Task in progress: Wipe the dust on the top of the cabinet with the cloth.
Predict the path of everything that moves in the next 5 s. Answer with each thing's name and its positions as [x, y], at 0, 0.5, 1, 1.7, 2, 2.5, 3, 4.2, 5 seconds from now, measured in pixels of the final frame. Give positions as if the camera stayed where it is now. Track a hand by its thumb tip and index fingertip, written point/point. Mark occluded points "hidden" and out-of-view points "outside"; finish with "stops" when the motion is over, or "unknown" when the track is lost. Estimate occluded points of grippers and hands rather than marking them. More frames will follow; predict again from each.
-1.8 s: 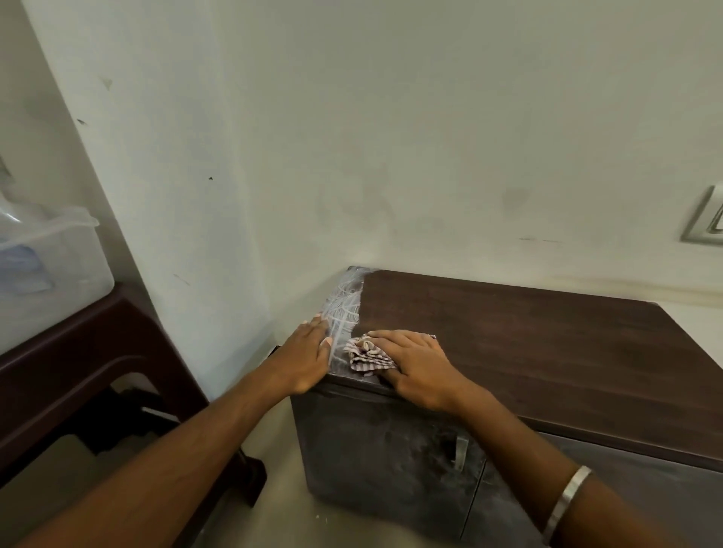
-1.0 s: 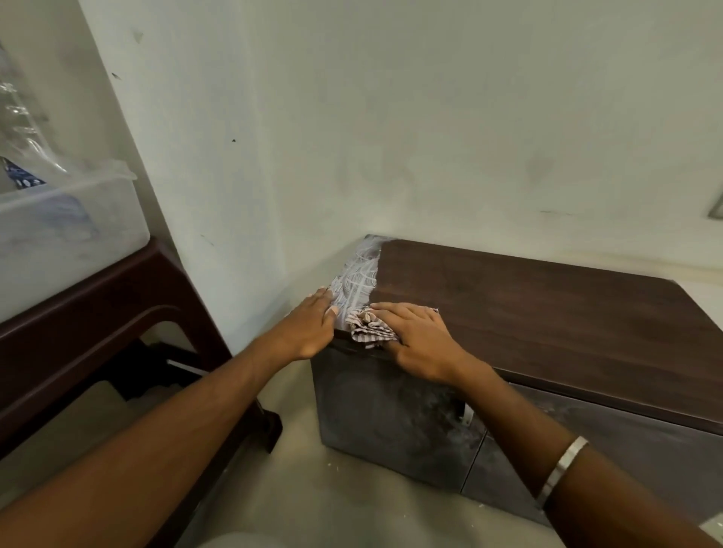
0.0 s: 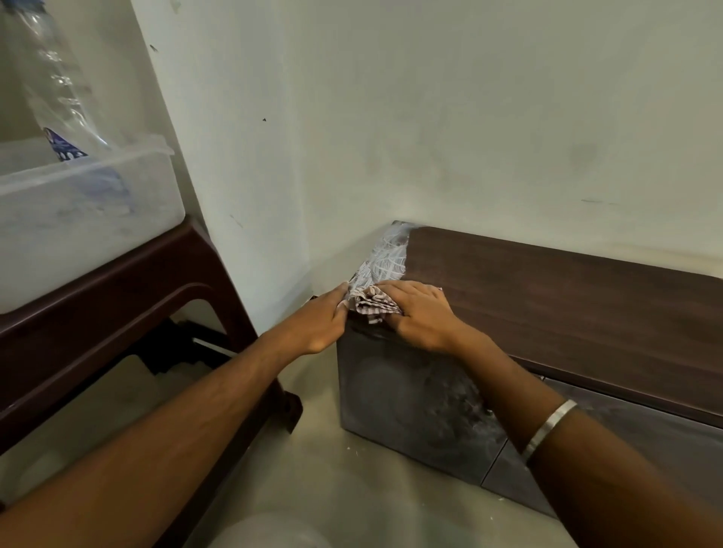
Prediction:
checkered cloth: [376, 301] [370, 291] [383, 289] [390, 270] [400, 267] [397, 257] [401, 258] [401, 244] [403, 236]
left hand: [347, 300]/[348, 281] [342, 296]/[346, 278] [348, 287]/[351, 269] [364, 275]/[370, 264] [366, 270]/[369, 258] [373, 265]/[378, 263] [379, 259]/[383, 257] [385, 249]/[387, 244] [373, 238]/[369, 226]
right hand: [380, 309]/[370, 281] [377, 301]/[365, 272] [387, 298]/[376, 270] [395, 277]/[386, 252] [403, 273]/[394, 250] [403, 265]/[394, 241] [406, 266]/[399, 242] [405, 250]/[400, 228] [408, 243]/[402, 222]

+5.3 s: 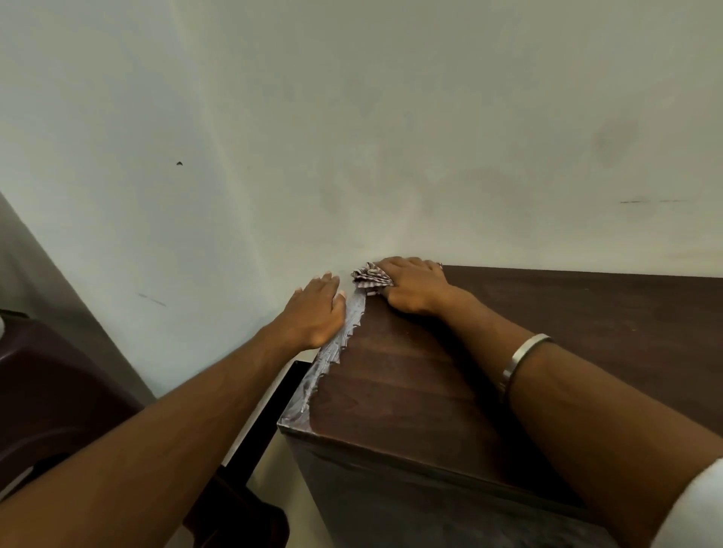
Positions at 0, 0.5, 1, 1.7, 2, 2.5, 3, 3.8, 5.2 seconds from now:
checkered cloth: [374, 278] [383, 275] [378, 264] [353, 284] [349, 284] [353, 304] [358, 316] [335, 359] [322, 442]
left hand: [341, 292]/[336, 274] [344, 290]/[339, 272] [348, 287]/[343, 269] [332, 287]/[327, 271] [317, 294]/[314, 277] [302, 303]/[301, 283] [304, 313]/[303, 291] [285, 348]/[285, 319] [267, 400]/[271, 362]
right hand: [383, 287]/[371, 259] [391, 283]/[381, 257] [387, 277]/[380, 250] [360, 293]/[351, 266] [359, 297]/[349, 265] [360, 313]/[350, 280] [367, 327]/[353, 294] [343, 371]/[325, 331] [341, 467]/[313, 402]

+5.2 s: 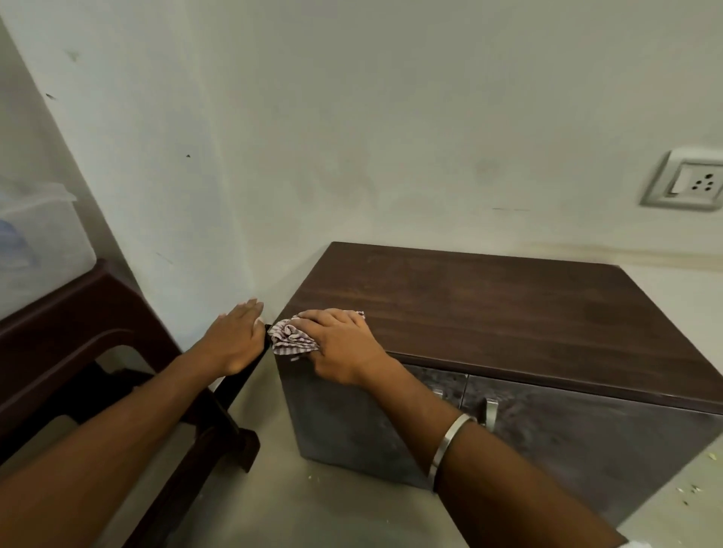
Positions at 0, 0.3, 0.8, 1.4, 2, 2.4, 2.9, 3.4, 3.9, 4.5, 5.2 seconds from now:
checkered cloth: [296, 337] [336, 339] [454, 348] [645, 370] [597, 380] [372, 346] [278, 332] [281, 336] [357, 347] [441, 359] [596, 379]
left hand: [259, 319]/[260, 300] [270, 316]/[271, 296] [316, 312]/[315, 290] [382, 320]/[382, 296] [362, 323]/[361, 299] [291, 327]/[289, 299] [237, 335]/[236, 306] [231, 335]/[232, 305] [275, 340]/[275, 310] [345, 345]/[345, 314] [414, 358]/[412, 325]
right hand: [307, 350]/[291, 315] [349, 352]/[333, 317] [464, 362]/[449, 324] [648, 389]/[643, 346] [606, 400]/[581, 355] [386, 360]/[365, 325] [293, 334]/[276, 311] [296, 345]/[271, 319] [373, 351]/[347, 325] [455, 369]/[430, 334] [611, 396]/[583, 350]

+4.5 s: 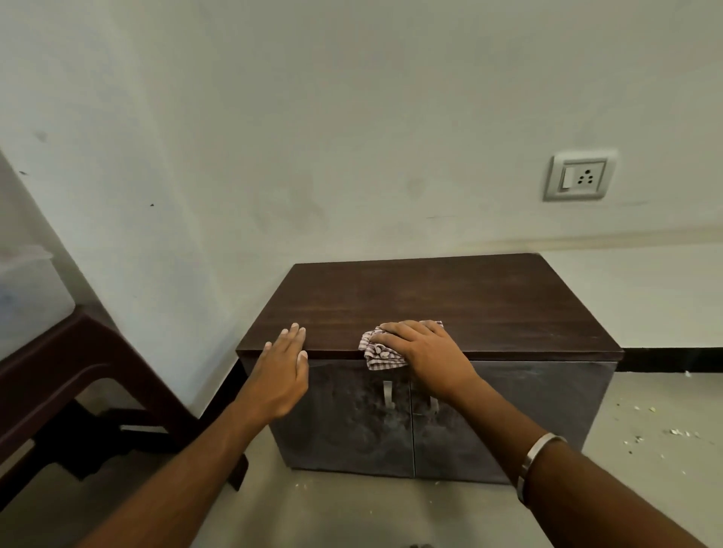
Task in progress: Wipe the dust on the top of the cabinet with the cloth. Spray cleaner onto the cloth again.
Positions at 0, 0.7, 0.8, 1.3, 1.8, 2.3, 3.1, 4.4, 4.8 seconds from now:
checkered cloth: [384, 350] [508, 348] [527, 348] [604, 344] [641, 376] [506, 456] [120, 383] outside outside
left hand: [301, 351]/[301, 325] [361, 353]/[359, 326] [365, 353]/[363, 326] [378, 358]/[375, 325] [422, 405]/[438, 381] [434, 421]/[437, 410] [132, 374]/[116, 347] outside outside
right hand: [397, 358]/[372, 330] [521, 360]/[493, 326] [542, 361]/[514, 325] [624, 370]/[600, 326] [634, 397]/[645, 383] [498, 431]/[507, 417] [127, 328]/[120, 338] outside outside

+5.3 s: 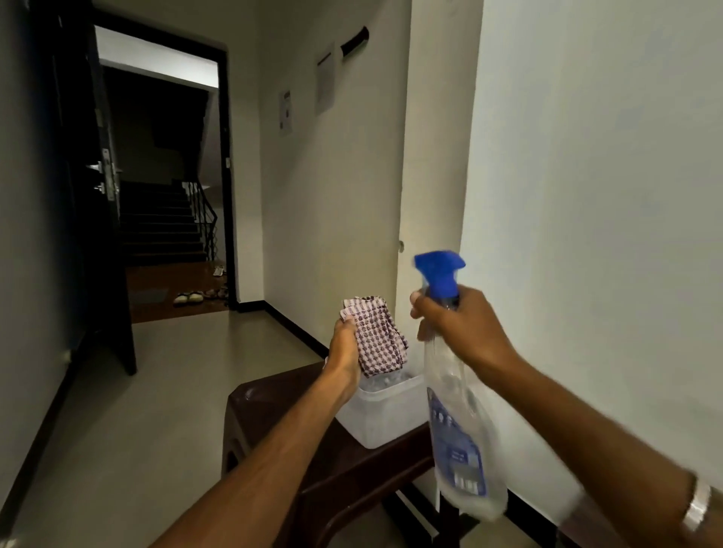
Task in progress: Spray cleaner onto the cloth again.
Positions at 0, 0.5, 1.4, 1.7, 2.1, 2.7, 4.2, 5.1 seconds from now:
checkered cloth: [375, 334] [380, 336] [382, 344] [385, 344] [387, 344] [387, 345] [388, 345] [374, 333]
clear spray bottle with blue trigger: [456, 401] [444, 466] [450, 483] [465, 510] [477, 514] [483, 532] [490, 497] [459, 346]
right hand: [414, 295]/[416, 305] [394, 354]/[399, 366] [397, 365]/[400, 379] [410, 391]/[414, 404] [427, 396]/[427, 400] [424, 418]/[427, 427] [436, 388]/[435, 395] [423, 263]/[426, 268]

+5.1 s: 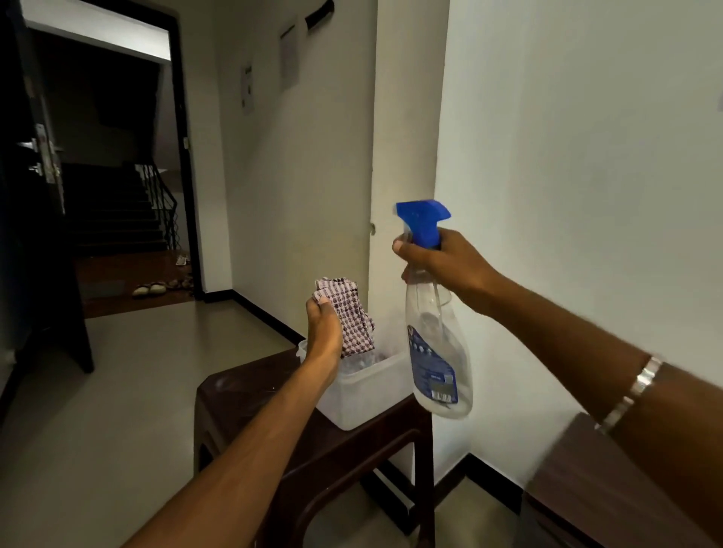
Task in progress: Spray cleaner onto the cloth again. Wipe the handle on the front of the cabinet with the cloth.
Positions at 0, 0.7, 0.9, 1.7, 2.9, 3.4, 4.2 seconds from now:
checkered cloth: [348, 315] [348, 320] [346, 321] [349, 303] outside outside outside
clear spray bottle with blue trigger: [433, 323] [396, 288] [398, 312] [397, 317] [397, 317] hidden hidden
left hand: [320, 298]/[324, 294] [324, 303]/[324, 295] [323, 304]/[324, 296] [321, 289]/[328, 281] outside outside outside
right hand: [395, 242]/[398, 247] [370, 235]/[386, 226] [369, 263]/[388, 258] [408, 298]/[432, 274] outside outside outside

